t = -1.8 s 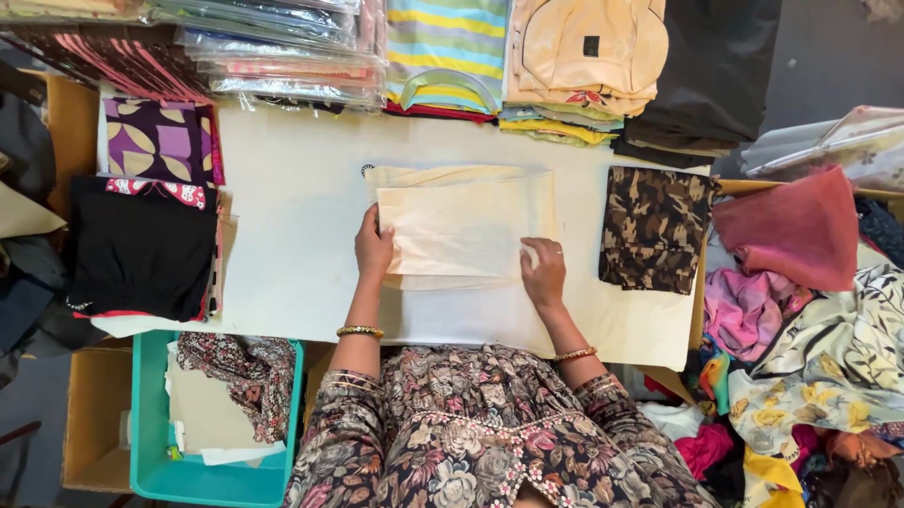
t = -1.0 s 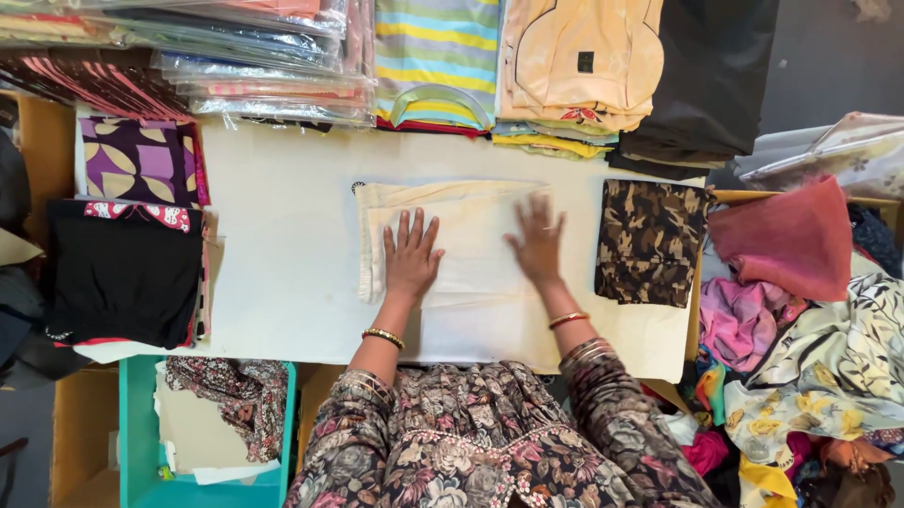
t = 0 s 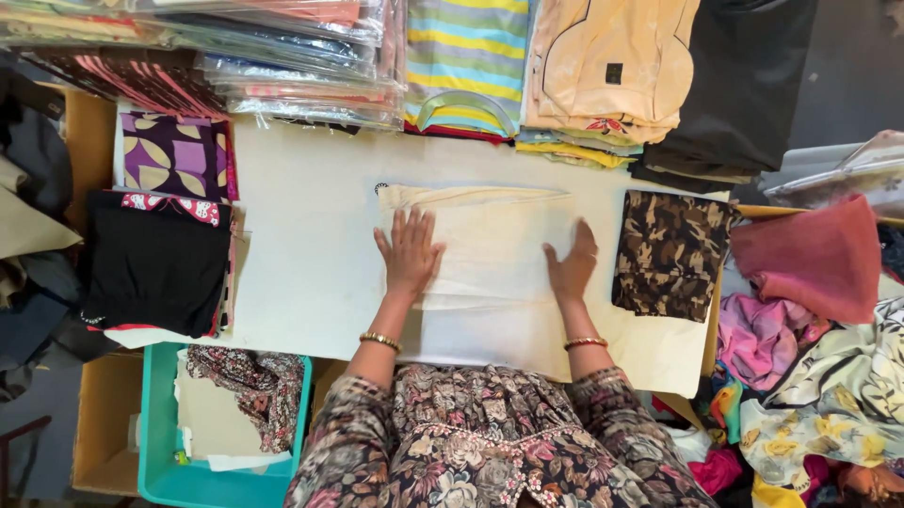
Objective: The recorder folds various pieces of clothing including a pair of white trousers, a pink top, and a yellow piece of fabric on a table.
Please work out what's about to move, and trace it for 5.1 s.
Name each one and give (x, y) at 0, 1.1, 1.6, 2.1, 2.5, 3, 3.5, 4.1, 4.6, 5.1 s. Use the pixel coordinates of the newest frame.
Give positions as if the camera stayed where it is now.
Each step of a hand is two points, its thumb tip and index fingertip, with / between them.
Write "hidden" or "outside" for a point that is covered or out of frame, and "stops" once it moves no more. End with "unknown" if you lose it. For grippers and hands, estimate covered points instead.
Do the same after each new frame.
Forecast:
cream-white trousers: (483, 247) (427, 244) (424, 234) (473, 246) (480, 256) (515, 256) (510, 261) stops
left hand: (440, 244)/(428, 213) (397, 250)/(371, 232) (439, 255)/(416, 216) (494, 299)/(482, 260) (440, 259)/(422, 225) (499, 266)/(504, 247) (554, 217)/(560, 195) (547, 222)/(556, 192) (543, 220)/(551, 195) (545, 213)/(546, 194)
right hand: (539, 244)/(576, 214) (459, 286)/(466, 252) (479, 270)/(484, 248) (512, 254)/(513, 246) (501, 269)/(529, 234) (535, 268)/(563, 244) (560, 220)/(571, 207) (553, 205)/(564, 195) (551, 217)/(558, 208) (549, 217)/(564, 211)

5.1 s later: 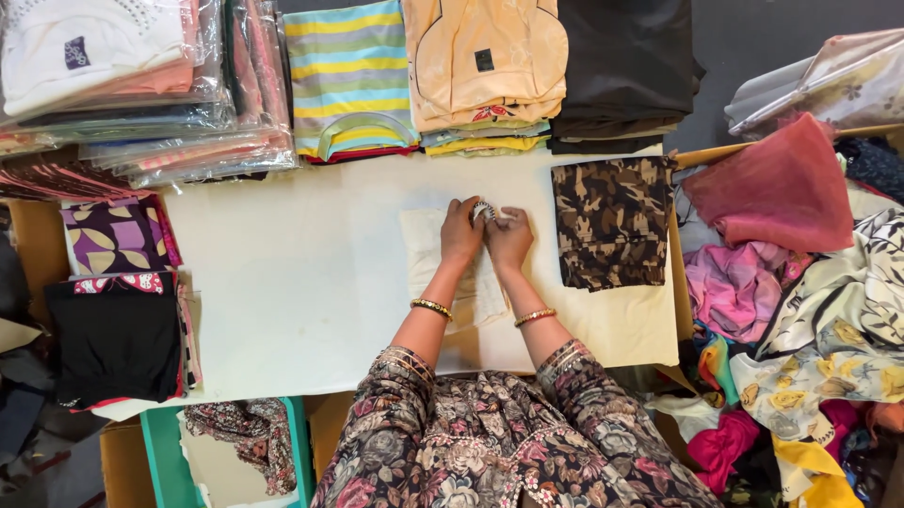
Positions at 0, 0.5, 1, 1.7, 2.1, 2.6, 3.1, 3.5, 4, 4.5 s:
cream-white trousers: (455, 268) (456, 269) (451, 268) (447, 264) (454, 272) (449, 278) (463, 272) (561, 256) (622, 235) (616, 231)
left hand: (480, 217)/(477, 198) (479, 211)/(479, 192) (484, 222)/(488, 204) (493, 247)/(491, 216) (441, 272)/(431, 240) (432, 283)/(422, 263) (443, 280)/(441, 270) (525, 273)/(523, 241) (573, 270)/(561, 238) (519, 283)/(518, 267)
right hand: (488, 218)/(502, 209) (490, 226)/(491, 220) (486, 239)/(483, 228) (482, 284)/(504, 256) (488, 289)/(509, 259) (489, 283)/(506, 253) (498, 285)/(521, 259) (595, 276)/(615, 245) (638, 260)/(668, 236) (714, 322)/(738, 321)

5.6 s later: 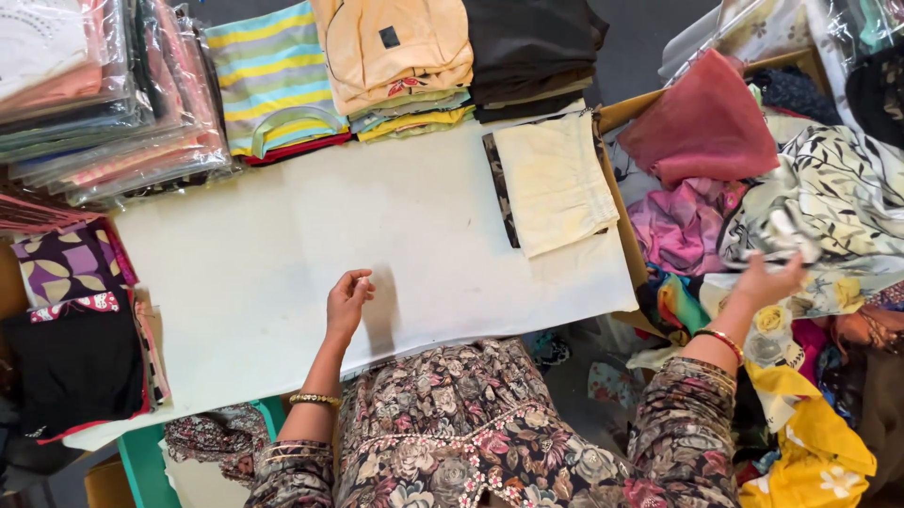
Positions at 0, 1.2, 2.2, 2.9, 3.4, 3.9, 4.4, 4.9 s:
bright pink long-sleeved top: (703, 389) (703, 389) (712, 376) (387, 207) (345, 232) (311, 271) (379, 255) (357, 225)
white cloth with black leaf print: (819, 200) (788, 203) stops
left hand: (365, 278)/(371, 274) (353, 296)/(356, 287) (360, 296)/(359, 286) (373, 263)/(370, 241) (285, 300)/(270, 284) (354, 229)/(351, 183) (346, 155)/(344, 146) (265, 151)/(265, 135)
right hand: (753, 251)/(800, 247) (660, 411)/(673, 429) (778, 389)/(788, 383) (374, 348)/(340, 322) (428, 235)/(434, 201) (410, 255)/(407, 252) (489, 233)/(485, 199) (402, 314)/(381, 313)

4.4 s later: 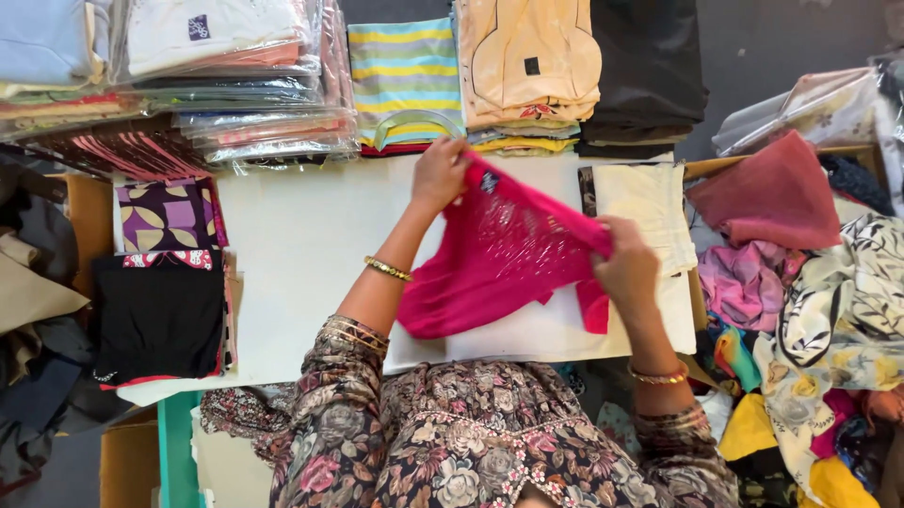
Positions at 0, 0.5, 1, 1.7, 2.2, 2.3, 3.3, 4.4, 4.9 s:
bright pink long-sleeved top: (501, 247) (529, 211) (441, 213) (442, 205) (443, 206) (440, 203) (442, 201) (449, 229) (454, 228)
left hand: (468, 156)/(466, 148) (432, 134)/(440, 121) (359, 291)/(355, 277) (385, 280)/(385, 253) (377, 272)/(373, 262) (362, 256)/(361, 251) (329, 243)/(330, 250) (352, 296)/(341, 287) (359, 300)/(335, 283)
right hand: (593, 249)/(599, 219) (537, 299)/(523, 293) (479, 306)/(475, 293) (524, 198)/(525, 190) (543, 254)/(545, 246) (548, 236)/(549, 232) (573, 227)/(581, 203) (564, 270)/(571, 257) (572, 274)/(584, 256)

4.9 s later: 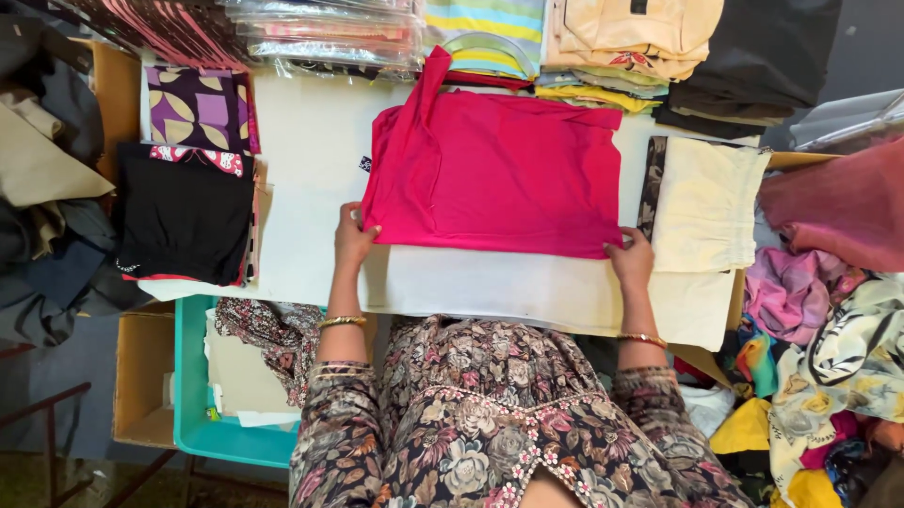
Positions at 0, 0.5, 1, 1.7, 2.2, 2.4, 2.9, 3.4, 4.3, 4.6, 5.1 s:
bright pink long-sleeved top: (494, 174) (498, 189) (498, 189) (498, 189) (497, 190) (495, 190) (492, 194) (496, 190) stops
left hand: (378, 230)/(355, 207) (411, 234)/(395, 207) (416, 259)/(402, 226) (448, 248)/(437, 214) (469, 136)/(449, 114) (510, 213)/(506, 178) (407, 235)/(399, 207) (402, 233)/(392, 218) (392, 241)/(390, 234) (381, 247)/(382, 244) (381, 237)/(382, 235)
right hand: (605, 248)/(623, 232) (559, 251)/(580, 227) (568, 262)/(590, 231) (538, 256)/(557, 224) (536, 249)/(559, 218) (524, 244)/(538, 219) (511, 182)/(530, 145) (530, 165)/(526, 151) (553, 221)/(547, 196) (570, 221)/(566, 216) (577, 251)/(570, 248)

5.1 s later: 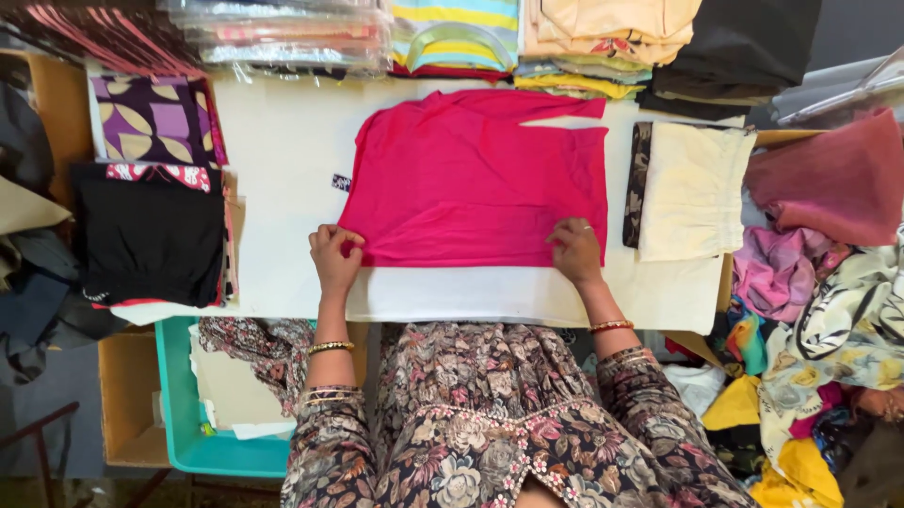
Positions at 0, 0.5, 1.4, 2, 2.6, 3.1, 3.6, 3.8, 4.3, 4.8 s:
bright pink long-sleeved top: (477, 183) (482, 180) (461, 159) (461, 159) (461, 159) (461, 159) (461, 159) (467, 158) (475, 159) (473, 161)
left hand: (356, 244)/(357, 242) (380, 121)/(352, 90) (436, 173)/(433, 141) (362, 209)/(332, 182) (386, 226)/(364, 198) (406, 190)/(388, 158) (403, 148)/(389, 113) (381, 115)/(376, 94) (367, 101)/(364, 98) (361, 104)/(357, 93)
right hand: (559, 244)/(552, 242) (575, 150)/(579, 111) (479, 189)/(481, 158) (558, 202)/(576, 172) (543, 215)/(564, 183) (549, 165)/(570, 132) (534, 140)/(549, 104) (569, 119)/(572, 102) (588, 104)/(591, 90) (593, 105)/(596, 102)

